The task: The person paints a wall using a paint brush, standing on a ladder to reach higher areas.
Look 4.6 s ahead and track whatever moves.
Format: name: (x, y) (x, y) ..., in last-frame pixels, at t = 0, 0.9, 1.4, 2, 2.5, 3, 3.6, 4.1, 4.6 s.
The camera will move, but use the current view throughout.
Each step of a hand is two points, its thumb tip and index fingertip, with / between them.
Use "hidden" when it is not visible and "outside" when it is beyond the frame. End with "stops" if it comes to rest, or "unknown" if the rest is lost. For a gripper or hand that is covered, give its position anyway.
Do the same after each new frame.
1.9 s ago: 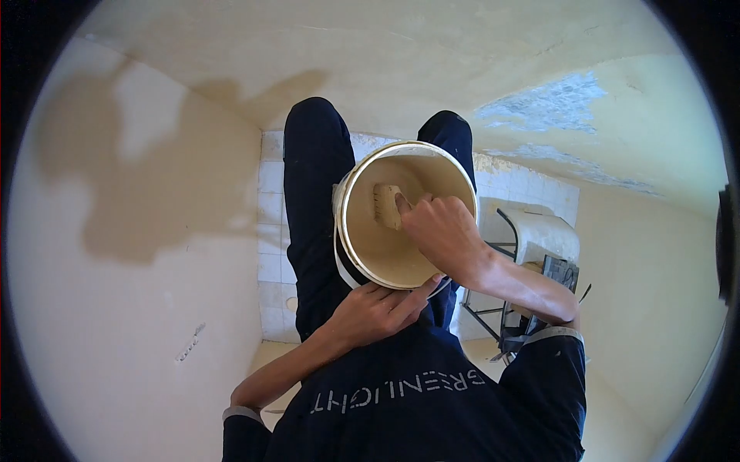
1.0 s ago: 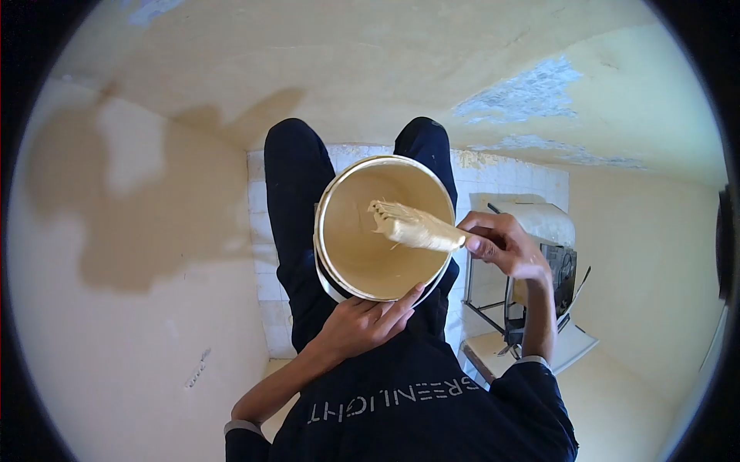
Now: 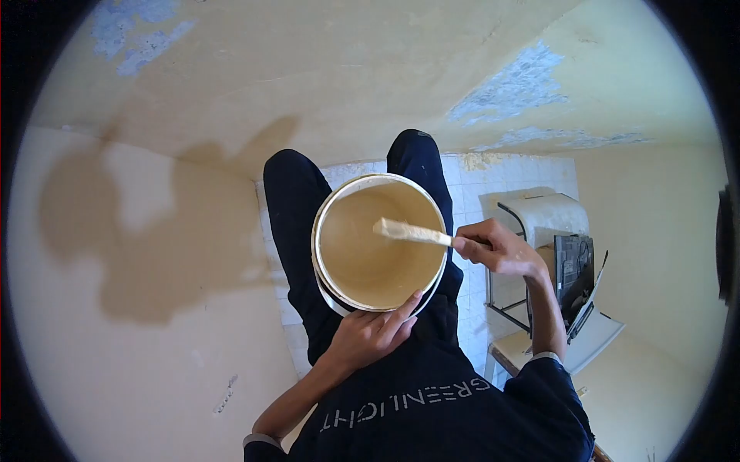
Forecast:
wide paint brush: (421, 234) hidden outside hidden outside outside hidden hidden hidden
left hand: (408, 320)/(418, 293) (402, 330)/(405, 300) (405, 317)/(413, 291) (405, 317)/(414, 289) (406, 319)/(417, 291) (409, 316)/(418, 289) (406, 315)/(420, 286) (403, 317)/(415, 286) (399, 318)/(410, 286)
right hand: (457, 243)/(469, 258) outside outside outside outside outside outside unknown

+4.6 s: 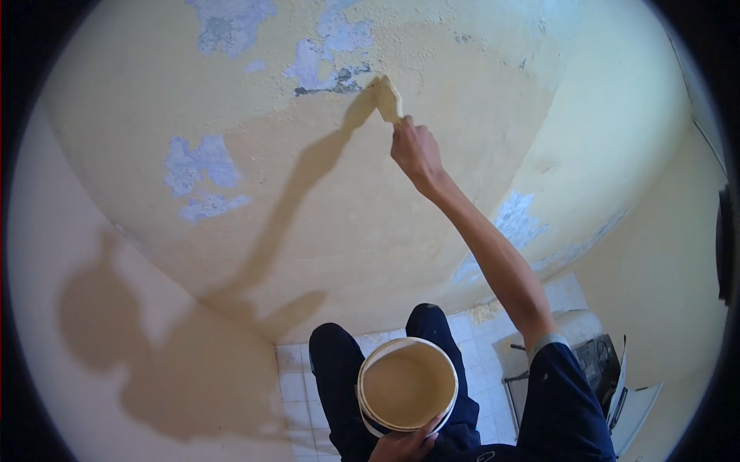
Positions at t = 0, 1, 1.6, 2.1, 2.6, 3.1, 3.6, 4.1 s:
wide paint brush: (390, 104) (382, 99) (382, 101) (390, 96) (384, 99) (387, 100) (385, 96) (404, 98)

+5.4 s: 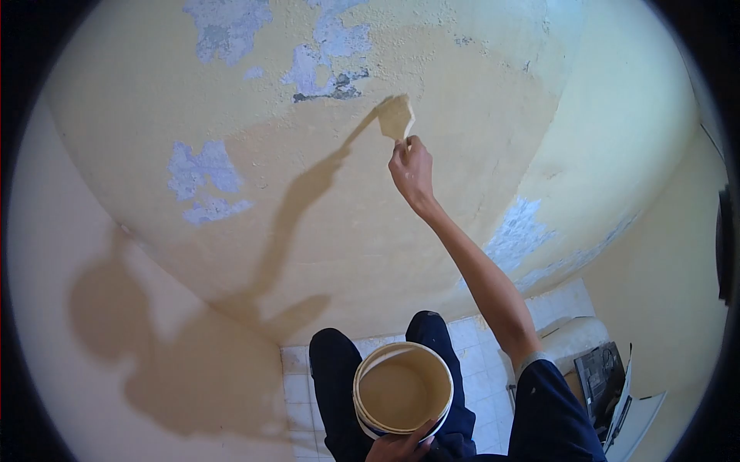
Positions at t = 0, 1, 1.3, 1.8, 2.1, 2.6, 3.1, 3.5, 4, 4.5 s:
wide paint brush: (397, 121) (404, 76) (402, 200) (424, 50) (419, 103) (417, 147) (413, 138) (423, 171) (460, 23) (433, 292)
right hand: (399, 139)/(403, 148) (410, 96)/(402, 108) (405, 210)/(404, 221) (440, 61)/(439, 65) (426, 122)/(420, 133) (418, 156)/(420, 164) (419, 158)/(413, 173) (423, 180)/(425, 191) (465, 38)/(460, 47) (434, 303)/(429, 313)

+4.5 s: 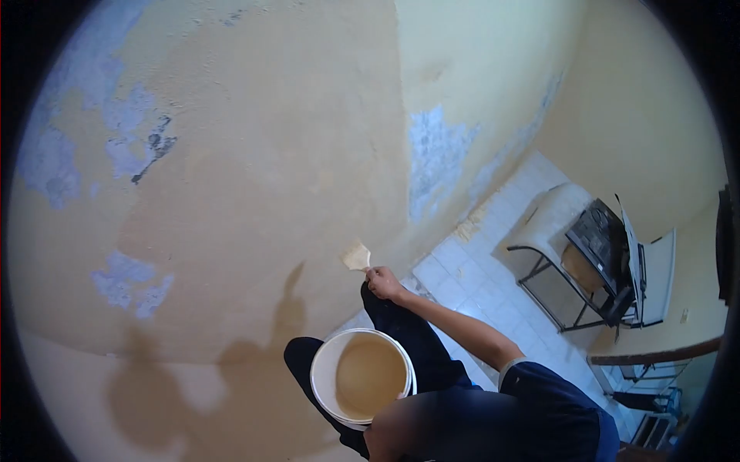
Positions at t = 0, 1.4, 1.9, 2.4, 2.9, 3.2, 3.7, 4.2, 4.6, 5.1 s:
wide paint brush: (358, 259) (355, 257) (352, 259) (352, 256) (348, 261) (351, 260) (346, 263) (366, 244) (478, 187) (350, 383)
left hand: (414, 414)/(398, 398) (408, 422)/(392, 407) (407, 417)/(401, 410) (417, 412)/(412, 409) (407, 416)/(403, 415) (413, 422)/(406, 418) (407, 411)/(399, 404) (405, 411)/(399, 404) (403, 413)/(396, 403) (404, 411)/(395, 396)
right hand: (366, 268)/(366, 280) (365, 271)/(368, 280) (363, 273)/(367, 281) (363, 271)/(367, 280) (360, 276)/(365, 284) (363, 275)/(367, 283) (359, 276)/(366, 283) (375, 261)/(378, 273) (479, 209)/(459, 217) (379, 378)/(364, 365)

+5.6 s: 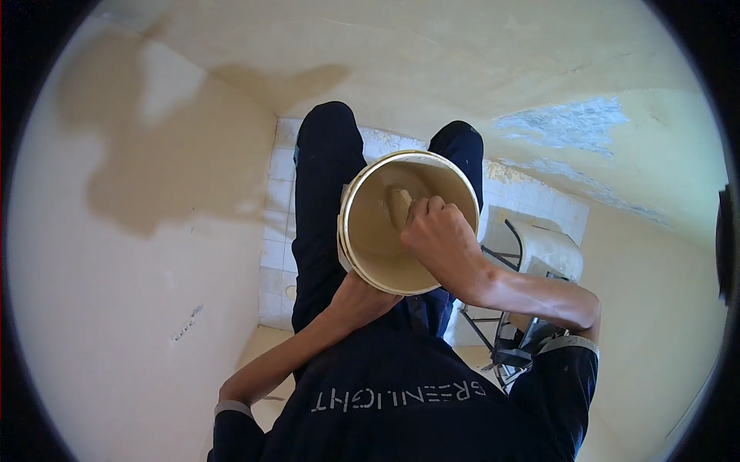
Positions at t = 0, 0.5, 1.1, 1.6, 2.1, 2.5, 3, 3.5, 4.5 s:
wide paint brush: (400, 208) (395, 208) (432, 226) (475, 214) (558, 171) hidden hidden hidden hidden
left hand: (406, 287)/(409, 266) (404, 288)/(402, 272) (407, 287)/(407, 267) (399, 294)/(406, 273) (405, 296)/(407, 285) (407, 298)/(408, 282) (409, 296)/(406, 280) (407, 293)/(411, 279) (411, 293)/(416, 284)
right hand: (436, 235)/(433, 225) (431, 231)/(429, 225) (478, 244)/(472, 222) (510, 244)/(492, 263) (570, 217)/(542, 222) unknown

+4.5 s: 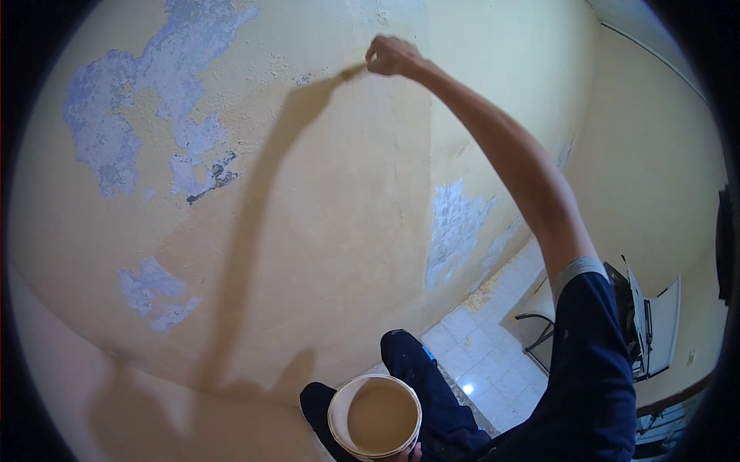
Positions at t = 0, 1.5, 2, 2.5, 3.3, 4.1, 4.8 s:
white paint bucket: (375, 418) (371, 418) (372, 419) (373, 420) (379, 414) (391, 412) (382, 417)
wide paint brush: (356, 70) (333, 113) (319, 74) (308, 72) (369, 413) (368, 420) (367, 413)
right hand: (373, 66)/(368, 60) (351, 146)/(335, 120) (337, 104)/(319, 81) (327, 102)/(316, 83) (409, 393)/(385, 393) (390, 415)/(387, 415) (390, 418)/(387, 417)

